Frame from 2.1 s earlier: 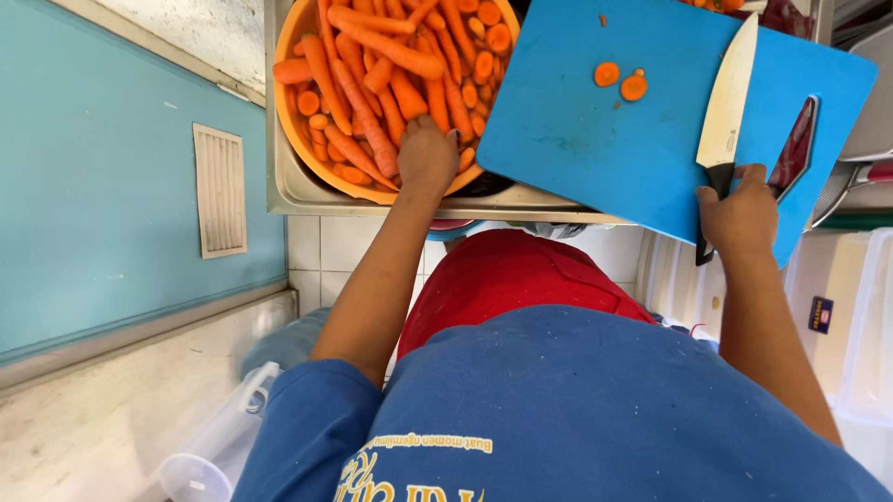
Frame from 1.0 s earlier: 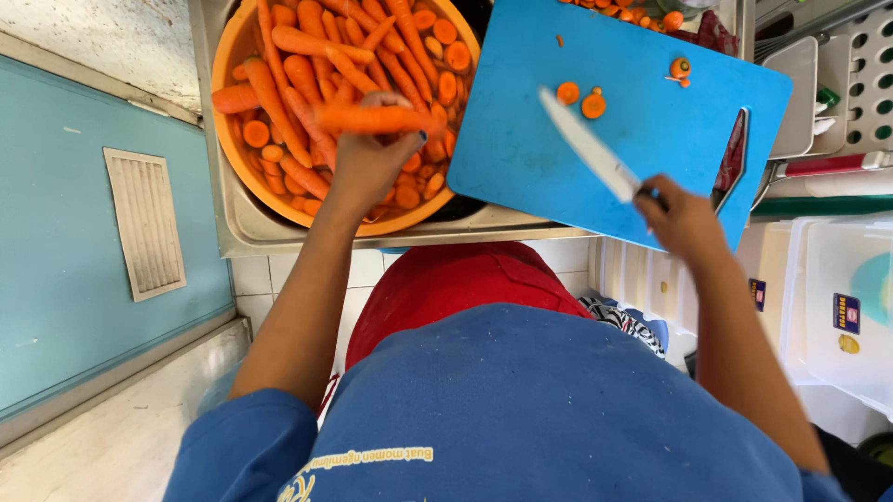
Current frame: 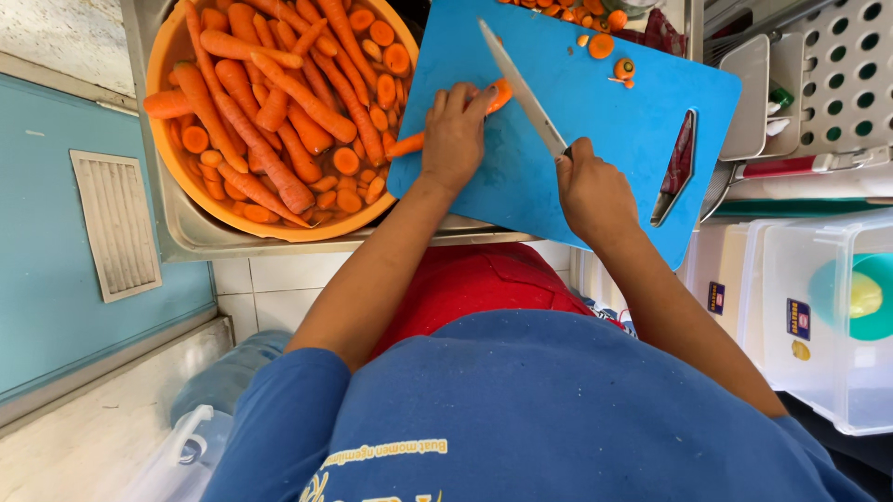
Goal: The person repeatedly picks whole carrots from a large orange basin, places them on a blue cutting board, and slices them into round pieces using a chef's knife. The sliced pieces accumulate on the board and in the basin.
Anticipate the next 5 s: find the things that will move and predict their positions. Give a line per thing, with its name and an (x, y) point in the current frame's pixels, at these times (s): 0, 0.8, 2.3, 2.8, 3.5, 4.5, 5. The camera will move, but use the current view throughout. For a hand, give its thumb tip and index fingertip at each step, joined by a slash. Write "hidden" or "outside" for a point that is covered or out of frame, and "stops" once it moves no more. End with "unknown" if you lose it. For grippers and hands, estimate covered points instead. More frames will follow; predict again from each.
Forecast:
chef's knife with black handle: (544, 125) (516, 93) (509, 125) (473, 111) (476, 144) (470, 156) (465, 135)
peeled orange carrot: (449, 123) (454, 120) (461, 134) (454, 139) (451, 150) (442, 158) (445, 156)
left hand: (476, 110)/(492, 91) (489, 117)/(495, 92) (457, 185)/(455, 148) (451, 176)/(448, 142) (451, 175)/(445, 143) (448, 176)/(435, 159) (448, 177)/(438, 165)
right hand: (562, 159)/(575, 170) (531, 131)/(546, 133) (530, 166)/(542, 168) (487, 147)/(499, 147) (495, 180)/(510, 177) (494, 194)/(506, 193) (484, 174)/(501, 168)

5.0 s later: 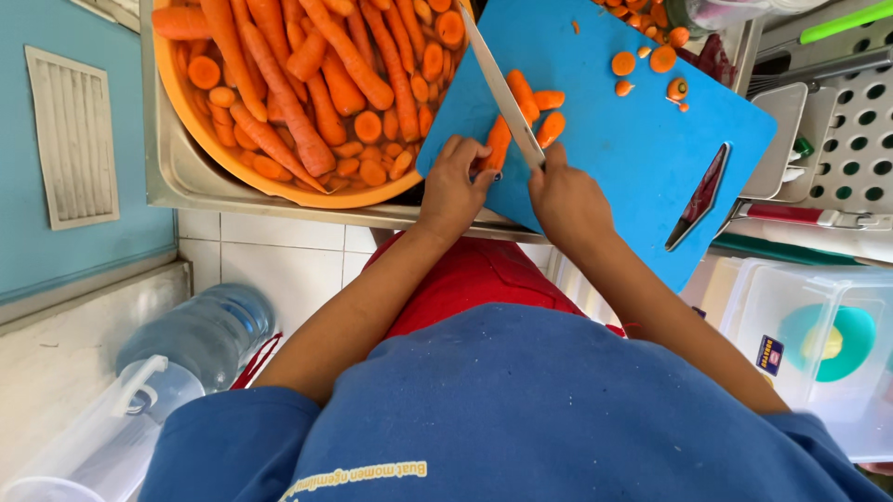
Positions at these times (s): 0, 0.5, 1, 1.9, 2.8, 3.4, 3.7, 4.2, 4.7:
chef's knife with black handle: (520, 128) (518, 157) (517, 164) (512, 173) (612, 186) (569, 169) (571, 189) (594, 175) (566, 148)
long tapered carrot: (346, 52) (346, 52) (346, 52) (346, 52) (346, 52) (346, 52) (361, 32) (472, 66) (536, 145)
left hand: (494, 169)/(487, 155) (496, 167)/(487, 158) (495, 167)/(479, 164) (492, 168)/(481, 165) (525, 122)/(525, 103) (348, 60)/(341, 61) (378, 52)/(350, 47) (465, 71)/(459, 43) (507, 180)/(513, 141)
right hand: (534, 173)/(549, 170) (535, 200)/(548, 198) (535, 210)/(547, 208) (529, 214)/(539, 213) (613, 225)/(602, 232) (573, 209)/(579, 222) (580, 224)/(583, 236) (595, 226)/(596, 214) (577, 193)/(584, 196)

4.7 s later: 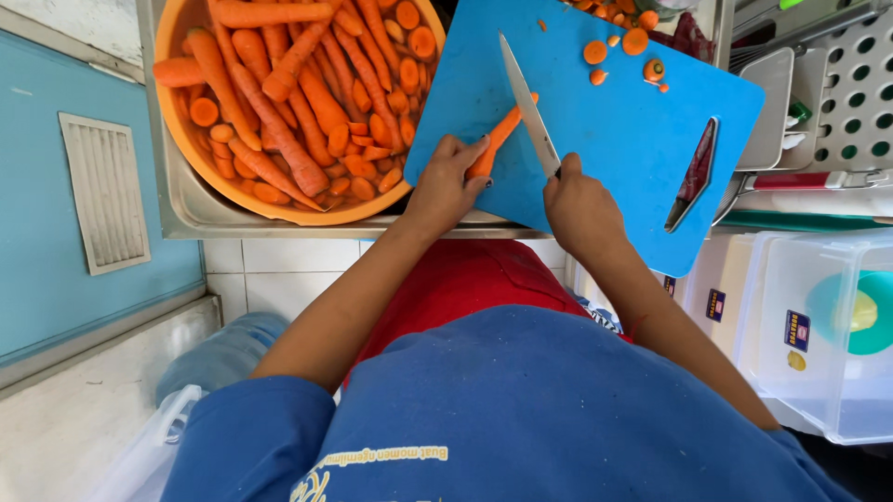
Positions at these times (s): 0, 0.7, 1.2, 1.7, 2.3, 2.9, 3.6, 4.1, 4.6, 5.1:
chef's knife with black handle: (540, 139) (512, 122) (506, 149) (506, 159) (498, 161) (502, 169) (507, 167) (515, 150) (492, 155) (501, 156)
long tapered carrot: (500, 137) (472, 144) (472, 152) (478, 162) (476, 163) (478, 174) (475, 154) (488, 167) hidden hidden
left hand: (486, 177)/(487, 139) (491, 169)/(483, 136) (495, 170)/(477, 158) (488, 170)/(478, 162) (486, 167)/(474, 164) (486, 167)/(478, 168) (481, 163)/(482, 169) (483, 166)/(499, 150) (486, 164)/(481, 171) (480, 167)/(478, 168)
right hand: (555, 181)/(565, 183) (522, 161)/(537, 157) (528, 195)/(537, 193) (528, 201)/(537, 197) (515, 204)/(528, 196) (523, 210)/(532, 206) (526, 211)/(537, 207) (533, 196)/(539, 193) (507, 198)/(519, 195) (515, 194)/(524, 191)

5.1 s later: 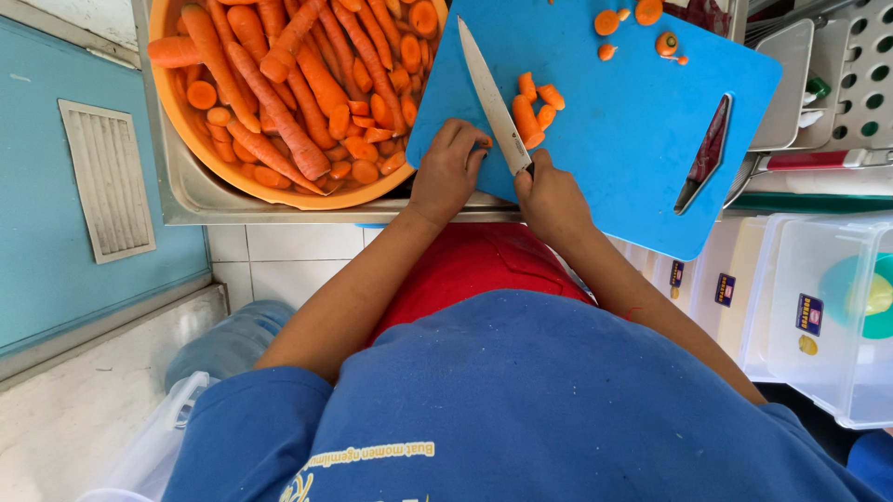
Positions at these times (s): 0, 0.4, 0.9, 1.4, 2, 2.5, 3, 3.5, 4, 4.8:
chef's knife with black handle: (507, 134) (494, 133) (581, 132) (624, 160) (590, 155) (531, 120) (514, 126) (494, 117) (486, 113) (486, 132)
slender pointed carrot: (294, 35) (294, 35) (294, 35) (294, 35) (308, 27) (498, 111) (491, 111) (476, 136) (478, 147) (477, 157)
left hand: (484, 145)/(483, 146) (484, 141)/(479, 147) (506, 32)/(498, 1) (507, 114)/(514, 103) (301, 67)/(300, 67) (499, 157)/(491, 120) (486, 166)/(484, 120) (489, 156)/(480, 128) (481, 156)/(473, 149) (483, 164)/(473, 155)
right hand: (520, 173)/(530, 170) (508, 174)/(519, 172) (588, 181)/(577, 187) (624, 204)/(611, 208) (594, 198)/(589, 206) (548, 158)/(555, 157) (532, 168)/(541, 163) (510, 165)/(519, 160) (506, 163)/(514, 156) (501, 171)/(512, 170)

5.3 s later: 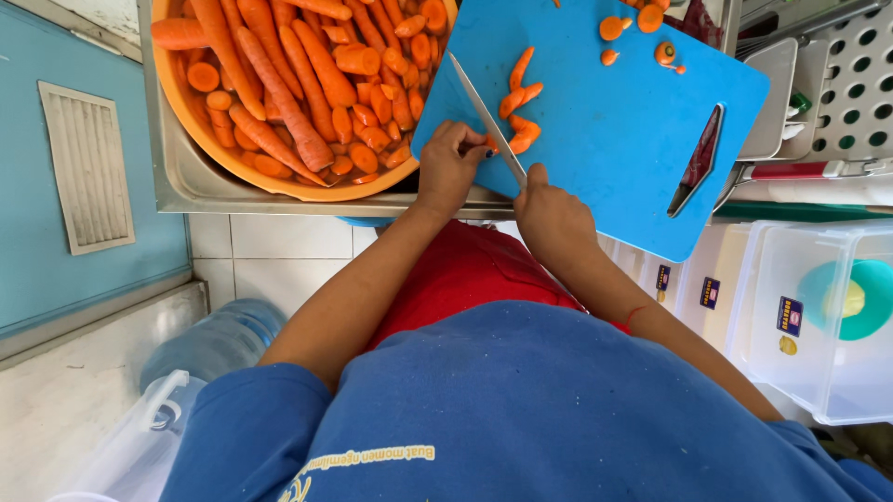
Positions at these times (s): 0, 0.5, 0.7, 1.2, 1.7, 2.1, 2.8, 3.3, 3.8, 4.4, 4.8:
chef's knife with black handle: (508, 153) (540, 131) (593, 140) (603, 160) (576, 144) (568, 116) (539, 111) (526, 107) (514, 105) (513, 111) (513, 136)
short tapered carrot: (318, 6) (318, 6) (318, 6) (318, 6) outside (561, 85) (556, 80) (536, 104) (529, 116) (526, 119) (517, 116)
left hand: (489, 145)/(480, 145) (498, 146)/(501, 112) (567, 168)/(577, 104) (462, 68)/(460, 57) (243, 0)/outside (517, 133)/(514, 103) (515, 143)/(515, 117) (516, 146)/(506, 129) (512, 145)/(501, 130) (507, 143)/(499, 135) (503, 138)/(494, 138)
right hand: (527, 194)/(536, 193) (550, 176)/(545, 171) (595, 185)/(585, 189) (606, 201)/(605, 213) (589, 201)/(584, 192) (574, 170)/(577, 157) (552, 162)/(561, 164) (541, 157)/(551, 158) (525, 159)/(536, 157) (532, 154)/(541, 152) (533, 180)/(543, 180)

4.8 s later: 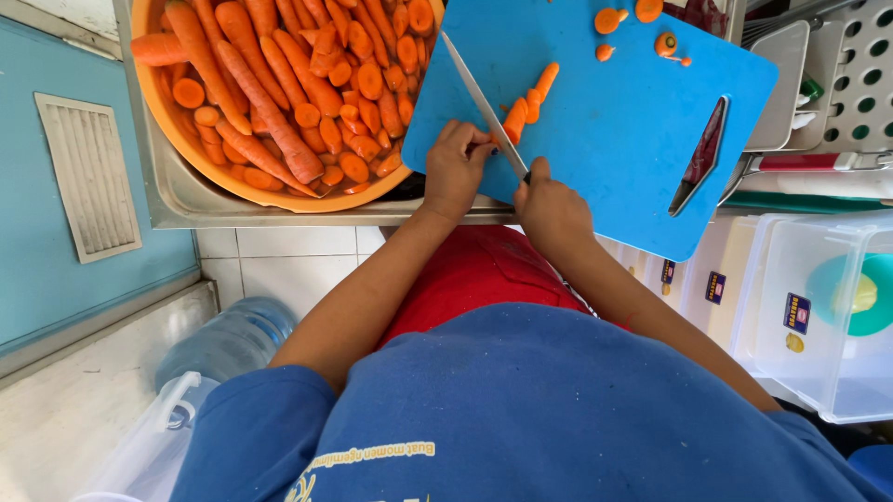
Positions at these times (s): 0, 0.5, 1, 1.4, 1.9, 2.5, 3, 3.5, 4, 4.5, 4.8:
chef's knife with black handle: (504, 142) (615, 122) (604, 158) (556, 134) (568, 115) (548, 97) (536, 120) (518, 114) (521, 127) (515, 120) (516, 118)
long pinkish carrot: (272, 116) (272, 116) (272, 116) (268, 119) (525, 106) (514, 124) (507, 142) (504, 144) stops
left hand: (494, 144)/(485, 144) (569, 152)/(585, 92) (417, 88)/(415, 89) (303, 150)/(258, 126) (518, 150)/(518, 113) (515, 174)/(506, 121) (516, 171)/(507, 118) (517, 168)/(504, 118) (517, 164)/(497, 136) (514, 164)/(498, 138) (509, 161)/(494, 137)
right hand: (525, 187)/(536, 186) (616, 173)/(607, 187) (608, 202)/(599, 209) (564, 182)/(560, 191) (574, 166)/(587, 171) (556, 148)/(568, 151) (549, 171)/(558, 173) (529, 165)/(543, 165) (537, 176)/(551, 175) (526, 170)/(540, 169) (529, 162)/(540, 162)

